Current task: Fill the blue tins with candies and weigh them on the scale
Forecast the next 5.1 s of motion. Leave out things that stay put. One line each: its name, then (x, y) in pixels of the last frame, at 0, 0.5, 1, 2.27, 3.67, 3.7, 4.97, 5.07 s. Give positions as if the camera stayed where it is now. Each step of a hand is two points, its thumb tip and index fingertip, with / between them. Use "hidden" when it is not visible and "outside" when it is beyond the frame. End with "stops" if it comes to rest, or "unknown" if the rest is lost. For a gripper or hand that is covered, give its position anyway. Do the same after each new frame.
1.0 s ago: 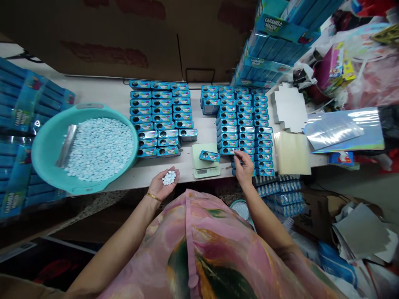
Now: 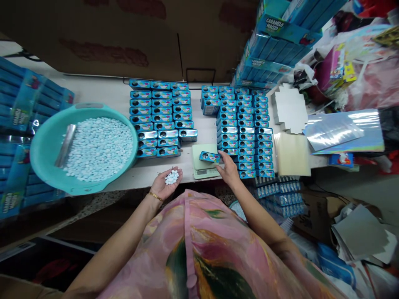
blue candy tin: (209, 156) (200, 161) (202, 158) (207, 157) (148, 163) stops
blue candy tin: (229, 151) (229, 151) (229, 151) (229, 151) (229, 151) (229, 151) (202, 158) (203, 158)
handful of pale blue candies: (171, 177) (181, 169) (180, 167) (170, 194) (126, 184) (127, 184) (146, 183) (147, 184)
left hand: (172, 171)/(175, 167) (182, 162)/(185, 160) (181, 160)/(184, 158) (175, 185)/(181, 183) (125, 176)/(126, 173) (126, 177)/(126, 173) (148, 176)/(149, 173) (148, 176)/(149, 173)
right hand: (218, 165)/(218, 151) (206, 167)/(203, 155) (207, 164)/(204, 153) (176, 192)/(175, 194) (156, 169)/(149, 161) (158, 169)/(150, 161) (211, 160)/(204, 155) (217, 157)/(211, 153)

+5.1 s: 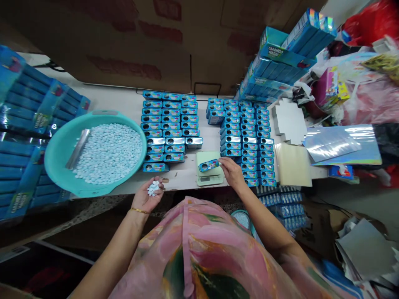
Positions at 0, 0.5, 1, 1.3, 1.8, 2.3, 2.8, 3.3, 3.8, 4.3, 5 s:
handful of pale blue candies: (153, 189) (156, 188) (178, 182) (187, 182) (195, 176) (196, 175) (190, 176) (177, 198) (177, 196) (185, 185) (169, 201)
left hand: (155, 181)/(156, 178) (157, 182)/(160, 178) (177, 176)/(181, 172) (189, 174)/(193, 172) (196, 171)/(200, 167) (196, 170)/(200, 166) (193, 171)/(196, 167) (180, 192)/(182, 188) (182, 188)/(183, 186) (186, 178)/(191, 174) (173, 191)/(176, 188)
right hand: (222, 165)/(216, 161) (223, 170)/(221, 158) (206, 176)/(202, 166) (194, 181)/(191, 178) (204, 171)/(200, 169) (209, 165)/(204, 163) (207, 163)/(200, 162) (185, 195)/(182, 193) (185, 195)/(185, 195) (205, 168)/(202, 166) (179, 198)/(178, 198)

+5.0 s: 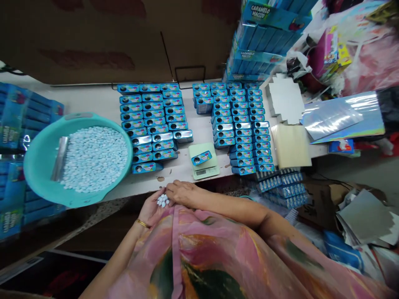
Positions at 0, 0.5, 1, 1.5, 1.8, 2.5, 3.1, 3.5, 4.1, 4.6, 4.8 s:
blue candy tin: (201, 158) (201, 158) (201, 158) (201, 158) (201, 158) (201, 157) (201, 157) (201, 158) (163, 163) stops
handful of pale blue candies: (163, 200) (169, 194) (176, 181) (152, 190) (151, 192) (176, 180) (151, 192) (151, 192) (147, 197) (152, 190) (153, 189)
left hand: (166, 190)/(168, 187) (171, 185)/(174, 182) (177, 174)/(183, 170) (151, 184)/(155, 176) (151, 186)/(155, 177) (178, 174)/(182, 169) (151, 186)/(154, 177) (152, 186)/(156, 177) (146, 191)/(150, 182) (153, 184)/(156, 177) (154, 184)/(158, 176)
right hand: (172, 197)/(171, 196) (176, 193)/(175, 191) (197, 164)/(193, 162) (210, 161)/(209, 147) (207, 162)/(204, 148) (190, 172)/(187, 169) (214, 157)/(213, 148) (207, 161)/(203, 149) (166, 169)/(162, 161) (225, 147)/(223, 145) (226, 150)/(222, 148)

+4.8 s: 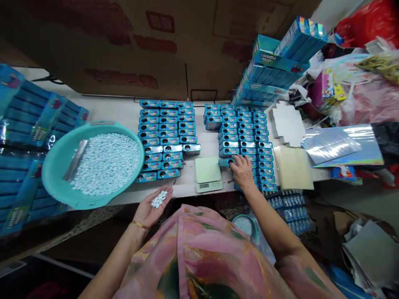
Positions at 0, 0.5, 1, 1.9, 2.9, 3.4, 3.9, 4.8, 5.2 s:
blue candy tin: (228, 162) (212, 171) stops
handful of pale blue candies: (159, 199) (162, 199) (166, 197) (186, 196) (187, 191) (184, 193) (181, 195) (167, 201) (167, 202)
left hand: (161, 193)/(164, 185) (163, 193)/(168, 186) (167, 192)/(172, 183) (189, 187)/(192, 183) (188, 183)/(193, 180) unknown
right hand: (231, 166)/(228, 164) (224, 170)/(222, 163) (229, 172)/(226, 167) (192, 195)/(189, 191) (201, 184)/(196, 181) (182, 206)/(179, 203) (208, 174)/(203, 173) (224, 171)/(223, 163) (217, 175)/(216, 163)

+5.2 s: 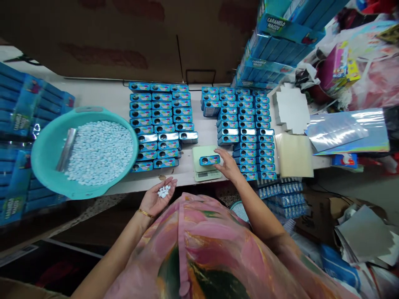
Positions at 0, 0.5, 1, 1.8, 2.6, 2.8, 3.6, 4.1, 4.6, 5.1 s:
blue candy tin: (209, 159) (196, 169) (201, 168) (205, 165) (206, 161) (208, 160) (208, 160) (208, 160) (207, 161) (147, 181)
handful of pale blue candies: (164, 191) (180, 177) (183, 175) (189, 174) (177, 179) (176, 190) (174, 195) (166, 193) (154, 196) (144, 201)
left hand: (166, 183)/(171, 178) (182, 167)/(185, 166) (186, 166)/(191, 165) (192, 164)/(192, 167) (182, 174)/(184, 169) (182, 183)/(184, 176) (179, 194)/(182, 185) (171, 188)/(174, 180) (157, 191)/(160, 180) (148, 194)/(148, 187)
right hand: (214, 164)/(214, 151) (202, 176)/(195, 165) (206, 175)/(201, 165) (205, 175)/(199, 168) (210, 165)/(209, 156) (198, 179)/(195, 170) (182, 192)/(177, 190) (216, 159)/(214, 153) (211, 168)/(210, 153) (153, 186)/(149, 179)

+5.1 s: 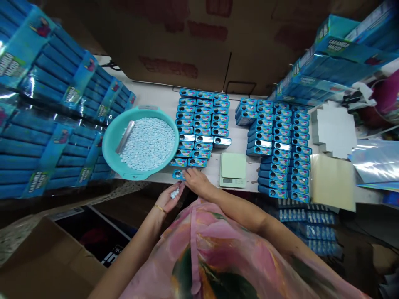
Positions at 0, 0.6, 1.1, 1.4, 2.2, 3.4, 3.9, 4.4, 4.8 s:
blue candy tin: (259, 151) (259, 150) (238, 167) stops
handful of pale blue candies: (175, 193) (180, 185) (197, 185) (198, 185) (204, 184) (220, 172) (224, 172) (215, 171) (208, 186)
left hand: (178, 186)/(180, 180) (183, 181)/(185, 175) (200, 180)/(203, 175) (201, 179)/(205, 175) (207, 178)/(212, 173) (225, 164)/(228, 163) (228, 164)/(230, 163) (217, 164)/(220, 164) (210, 180)/(214, 177)
right hand: (187, 181)/(184, 174) (259, 153)/(258, 153) (239, 171)/(236, 169) (262, 171)/(259, 166) (249, 172)/(251, 161) (234, 178)/(225, 172) (237, 176)/(229, 169) (242, 170)/(242, 162) (232, 184)/(229, 176)

